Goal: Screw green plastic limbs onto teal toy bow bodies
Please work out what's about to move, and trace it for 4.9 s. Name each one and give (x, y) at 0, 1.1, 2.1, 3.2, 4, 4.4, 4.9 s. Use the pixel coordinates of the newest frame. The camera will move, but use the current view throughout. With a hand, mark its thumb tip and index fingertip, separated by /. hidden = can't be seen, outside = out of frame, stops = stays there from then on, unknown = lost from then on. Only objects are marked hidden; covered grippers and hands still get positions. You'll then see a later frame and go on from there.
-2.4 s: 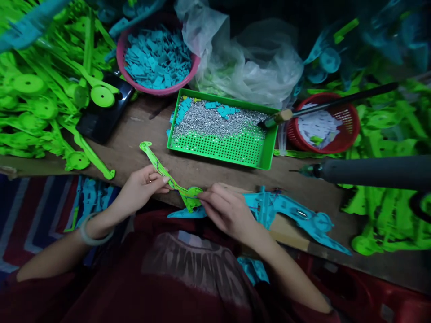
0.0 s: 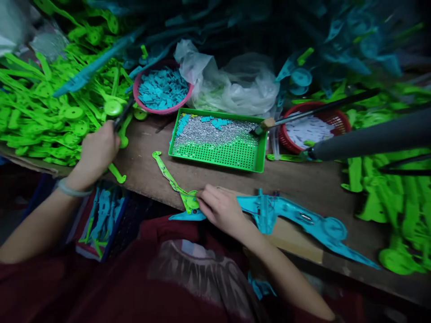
black phone with cartoon case: (123, 115) (118, 127) stops
left hand: (120, 136)/(115, 128) (174, 197)/(183, 194) (173, 191)/(174, 190) stops
right hand: (198, 199)/(199, 201) (197, 196)/(196, 197) (197, 195)/(196, 198) (184, 206)/(183, 205) (179, 193)/(177, 194) stops

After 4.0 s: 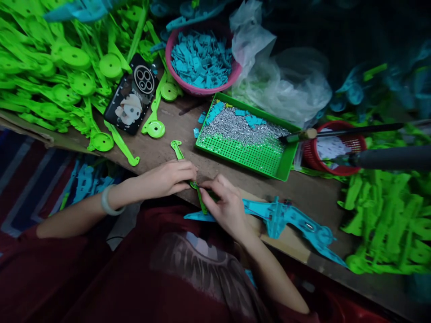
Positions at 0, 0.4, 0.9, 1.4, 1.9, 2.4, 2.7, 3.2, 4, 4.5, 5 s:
left hand: (192, 186)/(195, 185) (192, 184)/(196, 185) (193, 186)/(195, 186) (189, 188)/(193, 187) (191, 188)/(192, 187) (188, 191)/(192, 187) (188, 191)/(194, 188) (188, 189)/(195, 187) (192, 187)/(194, 186) (186, 193)/(195, 190) (194, 183)/(185, 187)
right hand: (202, 189)/(199, 189) (201, 185)/(198, 187) (199, 185)/(197, 187) (199, 185)/(197, 186) (198, 184)/(197, 187) (198, 183)/(198, 188) (197, 183)/(197, 187) (198, 183)/(198, 187) (198, 183)/(198, 185) (199, 182)/(199, 186) (205, 203)/(199, 202)

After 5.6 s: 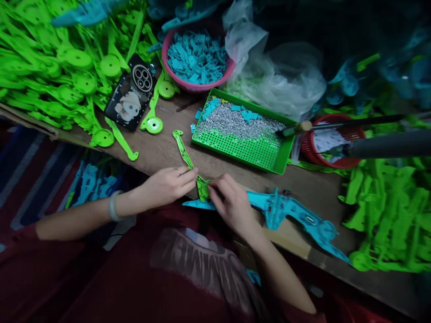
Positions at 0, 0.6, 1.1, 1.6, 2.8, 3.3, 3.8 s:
green plastic bow limb with wires: (192, 168) (192, 168) (191, 168) (191, 168) (177, 156) (177, 153) (181, 152)
teal toy bow body: (275, 207) (275, 207) (275, 207) (275, 207) (250, 198) stops
left hand: (188, 182)/(195, 178) (195, 195)/(199, 179) (204, 207)/(206, 185) (204, 206)/(206, 184) (182, 183)/(185, 175) (203, 194)/(206, 181) (203, 195)/(206, 185)
right hand: (210, 187)/(207, 189) (215, 192)/(208, 186) (220, 192)/(213, 189) (223, 193)/(217, 192) (205, 187)/(198, 182) (215, 184)/(205, 184) (218, 192)/(209, 186)

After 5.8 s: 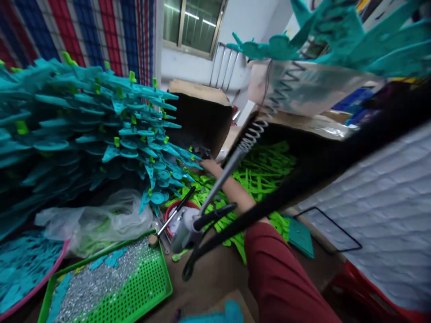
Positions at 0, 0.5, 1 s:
teal toy bow body: (185, 319) outside outside

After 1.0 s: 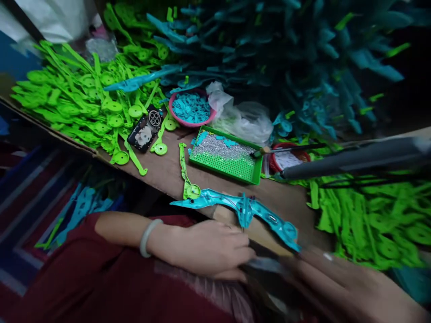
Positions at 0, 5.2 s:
right hand: (270, 259)/(270, 254) (146, 193)/(146, 195)

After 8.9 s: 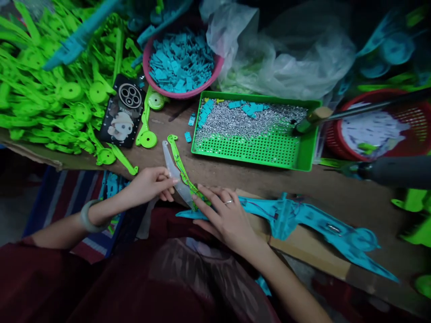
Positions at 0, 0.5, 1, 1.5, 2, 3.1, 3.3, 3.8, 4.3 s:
left hand: (181, 181)/(174, 184) (176, 162)/(165, 166) (178, 163)/(166, 164) (179, 162)/(166, 162) (178, 161)/(170, 161) (176, 169)/(168, 169) (176, 169)/(166, 170) (178, 168)/(167, 169) (179, 168)/(168, 163)

